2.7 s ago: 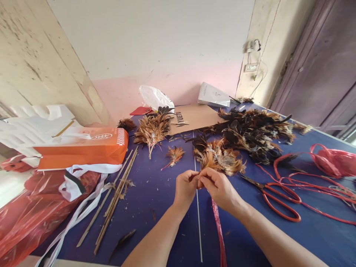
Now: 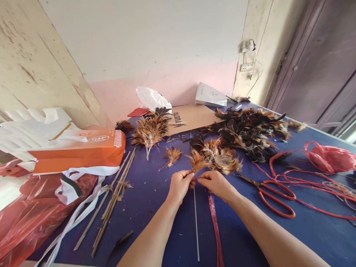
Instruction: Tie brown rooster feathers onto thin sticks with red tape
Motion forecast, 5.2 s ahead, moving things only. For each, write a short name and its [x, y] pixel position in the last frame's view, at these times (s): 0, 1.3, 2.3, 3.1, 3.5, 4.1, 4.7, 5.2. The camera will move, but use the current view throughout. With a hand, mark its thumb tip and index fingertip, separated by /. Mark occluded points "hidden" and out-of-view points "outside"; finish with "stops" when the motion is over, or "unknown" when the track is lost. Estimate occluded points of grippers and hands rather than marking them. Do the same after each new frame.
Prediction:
small brown feather bundle: [196, 162] [202, 167] [197, 173] [198, 178] [197, 177] [199, 178] [199, 182] [196, 181]
left hand: [194, 173]/[196, 176] [202, 178]/[201, 181] [197, 177]/[198, 183] [203, 186]/[201, 188] [201, 186]/[199, 187] [200, 188]/[196, 184] stops
right hand: [199, 179]/[199, 184] [204, 182]/[202, 185] [205, 187]/[204, 193] [201, 179]/[201, 183] [205, 186]/[200, 186] [206, 190]/[204, 193] [205, 177]/[198, 174] [203, 187]/[198, 185]

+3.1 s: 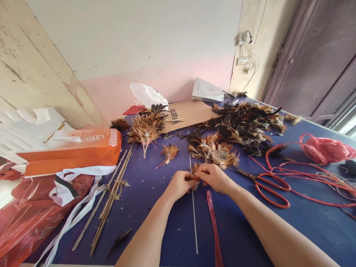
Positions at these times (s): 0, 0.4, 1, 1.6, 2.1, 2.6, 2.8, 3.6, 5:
small brown feather bundle: [195, 174] [194, 173] [196, 174] [196, 178] [193, 177] [195, 177] [195, 176] [192, 182] [171, 154]
left hand: [200, 182]/[199, 184] [198, 182]/[197, 183] [197, 183]/[194, 180] [197, 185]/[194, 182] [196, 186]/[195, 182] [192, 182]/[197, 180] [193, 181]/[197, 178] [192, 182]/[188, 184] unknown
right hand: [198, 174]/[199, 179] [202, 181]/[198, 182] [203, 186]/[201, 188] [202, 173]/[195, 170] [201, 182]/[195, 181] [200, 182]/[196, 179] [199, 181]/[194, 179] [204, 180]/[202, 182] [211, 158]/[210, 155]

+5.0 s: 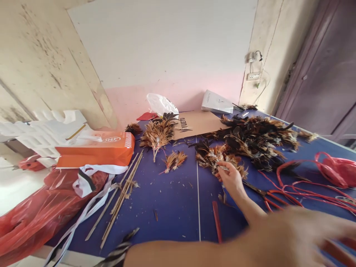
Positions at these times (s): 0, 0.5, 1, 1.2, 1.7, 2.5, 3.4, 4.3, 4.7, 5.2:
red plastic tape strip: [217, 224] [217, 224] [217, 224] [217, 224] [194, 216] [193, 219] stops
golden brown feather bunch: hidden hidden hidden hidden hidden [228, 171] [229, 172] [214, 181] [200, 165] [201, 166]
right hand: [219, 168]/[218, 164] [237, 159]/[239, 155] [240, 163]/[236, 163] [242, 168]/[237, 167] [237, 172]/[232, 168] [241, 173]/[235, 173] [238, 171]/[234, 170] [220, 185]/[218, 186] [218, 164]/[219, 167] [205, 173]/[206, 176]

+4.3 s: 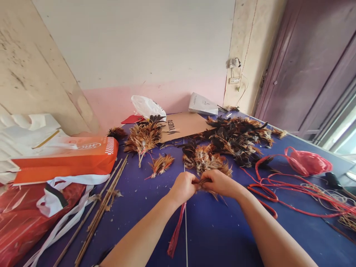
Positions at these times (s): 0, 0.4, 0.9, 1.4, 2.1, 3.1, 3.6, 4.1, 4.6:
golden brown feather bunch: [199, 182] [186, 167] [186, 168] [189, 172] [186, 173] [181, 168] [182, 169] stops
left hand: [201, 186]/[202, 189] [187, 175]/[186, 175] [189, 179]/[190, 178] [189, 180]/[191, 181] [192, 183]/[194, 182] [187, 178]/[191, 175] [186, 180]/[191, 180] stops
right hand: [205, 186]/[203, 187] [202, 165]/[203, 168] [190, 175]/[191, 178] [192, 177]/[192, 181] [192, 178]/[192, 180] [188, 179]/[185, 186] [188, 183]/[185, 188] [187, 184]/[186, 190] [189, 184]/[194, 185]

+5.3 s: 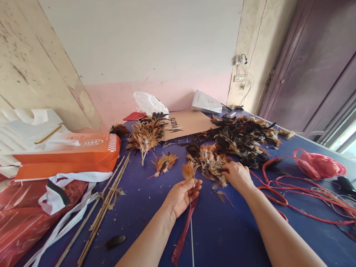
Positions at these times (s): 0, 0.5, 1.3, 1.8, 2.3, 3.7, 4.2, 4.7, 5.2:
left hand: [194, 181]/[196, 181] [193, 180]/[195, 180] [197, 184]/[201, 187] [192, 178]/[194, 176] [192, 179]/[196, 178] [193, 180]/[195, 179] [193, 180]/[195, 179] [193, 179]/[196, 176] [198, 182]/[200, 180]
right hand: [224, 171]/[223, 171] [221, 167]/[216, 167] [206, 177]/[201, 179] [205, 171]/[202, 169] [193, 184]/[190, 187] [229, 179]/[223, 178] [229, 167]/[229, 168] [213, 174]/[216, 176] [202, 184]/[202, 186]

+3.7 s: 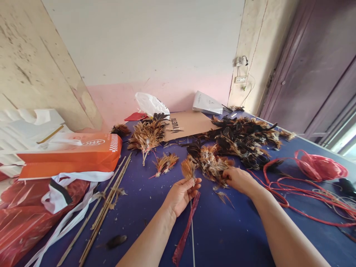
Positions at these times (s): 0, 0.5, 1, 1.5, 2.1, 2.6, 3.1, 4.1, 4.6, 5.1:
golden brown feather bunch: [189, 170] [189, 170] [188, 168] [193, 170] [184, 166] [199, 177] [200, 179] [187, 167] [188, 168] [190, 170]
left hand: [194, 181]/[196, 180] [194, 180]/[196, 180] [194, 179]/[197, 177] [199, 183]/[201, 181] [192, 177]/[194, 175] [202, 189]/[203, 193] [201, 193]/[201, 199] [192, 178]/[195, 176] [192, 177]/[194, 177] [195, 180]/[197, 182]
right hand: [230, 180]/[224, 179] [230, 168]/[230, 169] [214, 175]/[217, 176] [203, 184]/[203, 187] [203, 181]/[203, 186] [206, 190]/[205, 194] [205, 188]/[204, 191] [195, 179]/[195, 185] [194, 183]/[195, 186] [197, 184]/[203, 187]

